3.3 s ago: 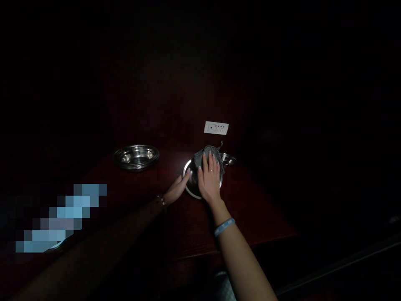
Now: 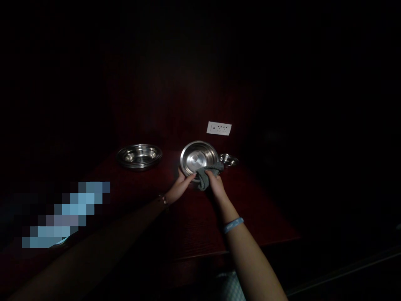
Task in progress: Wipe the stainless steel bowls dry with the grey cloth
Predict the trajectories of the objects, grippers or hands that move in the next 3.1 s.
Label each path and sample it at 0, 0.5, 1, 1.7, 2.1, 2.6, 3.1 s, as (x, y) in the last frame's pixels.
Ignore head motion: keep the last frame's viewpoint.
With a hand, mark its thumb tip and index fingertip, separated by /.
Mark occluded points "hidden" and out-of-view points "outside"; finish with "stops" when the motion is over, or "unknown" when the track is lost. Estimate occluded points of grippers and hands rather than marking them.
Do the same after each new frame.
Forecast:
grey cloth: (207, 175) (211, 170) (211, 170) (214, 166) (214, 167) (213, 167) (208, 168)
left hand: (195, 172)/(193, 163) (187, 167)/(187, 165) (191, 173)/(192, 179) (189, 167)/(192, 168) (188, 171)/(191, 171) (189, 170)/(192, 171) (185, 165)/(193, 171)
right hand: (205, 169)/(202, 173) (209, 167)/(206, 175) (209, 167)/(207, 176) (212, 165)/(210, 173) (212, 165)/(210, 173) (211, 165)/(210, 172) (206, 167)/(203, 173)

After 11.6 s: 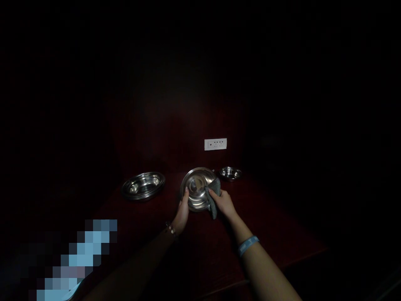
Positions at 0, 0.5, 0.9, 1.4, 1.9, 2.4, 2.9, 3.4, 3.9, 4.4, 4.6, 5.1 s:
round stainless steel bowl: (199, 189) (199, 188) (200, 188) (190, 184) (194, 185) (191, 183) (195, 182) (202, 185) (201, 186) (194, 183) stops
grey cloth: (214, 195) (212, 199) (219, 188) (221, 184) (214, 200) (215, 190) (209, 191) (213, 200) (213, 199) (214, 189) (210, 191) (211, 192)
right hand: (208, 189)/(209, 196) (202, 193)/(201, 195) (211, 185)/(212, 187) (229, 178)/(220, 178) (223, 178)/(213, 185) (224, 176)/(211, 181) (203, 190)/(209, 179) (212, 182)/(210, 178) (213, 180)/(205, 182) (224, 176)/(208, 180) (219, 182)/(212, 182) (218, 178)/(209, 181)

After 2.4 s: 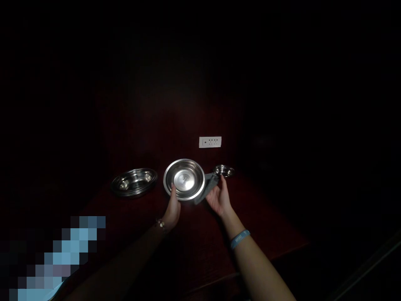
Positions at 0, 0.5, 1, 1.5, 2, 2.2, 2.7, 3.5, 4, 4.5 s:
round stainless steel bowl: (184, 180) (188, 179) (195, 182) (194, 183) (187, 179) (186, 179) (185, 179) stops
grey cloth: (207, 186) (202, 188) (205, 197) (205, 196) (207, 186) (203, 188) (204, 189) (194, 208) (203, 192) (202, 192)
left hand: (174, 182)/(182, 177) (189, 188)/(192, 184) (192, 190)/(193, 187) (189, 190)/(191, 188) (188, 187)/(191, 187) (188, 186)/(191, 186) (183, 186)/(187, 184) (172, 181)/(179, 176) (183, 185)/(184, 182) (181, 183)/(187, 184)
right hand: (217, 173)/(204, 178) (196, 187)/(202, 176) (205, 179)/(203, 175) (206, 177)/(198, 179) (217, 173)/(201, 177) (212, 179)/(205, 179) (211, 175)/(202, 178) (195, 193)/(194, 191) (211, 180)/(209, 182) unknown

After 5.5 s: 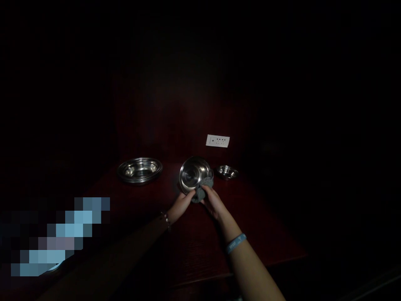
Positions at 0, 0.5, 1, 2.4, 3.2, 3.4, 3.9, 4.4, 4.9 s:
round stainless steel bowl: (196, 176) (188, 174) (199, 178) (199, 181) (195, 178) (196, 178) (200, 181) stops
grey cloth: (202, 189) (198, 186) (207, 186) (209, 188) (204, 189) (205, 189) (210, 185) (212, 187) (210, 190)
left hand: (197, 187)/(197, 181) (193, 180)/(195, 180) (195, 183)/(198, 180) (195, 183)/(198, 182) (195, 185)/(196, 192) (198, 188)/(198, 195) (199, 194)/(200, 197) (200, 195)/(202, 200) (201, 191)/(203, 196)
right hand: (202, 184)/(200, 182) (191, 194)/(193, 184) (205, 182)/(207, 179) (209, 181)/(208, 182) (202, 184)/(199, 191) (202, 183)/(201, 190) (210, 180)/(210, 184) (212, 179)/(211, 183) (210, 180)/(208, 191)

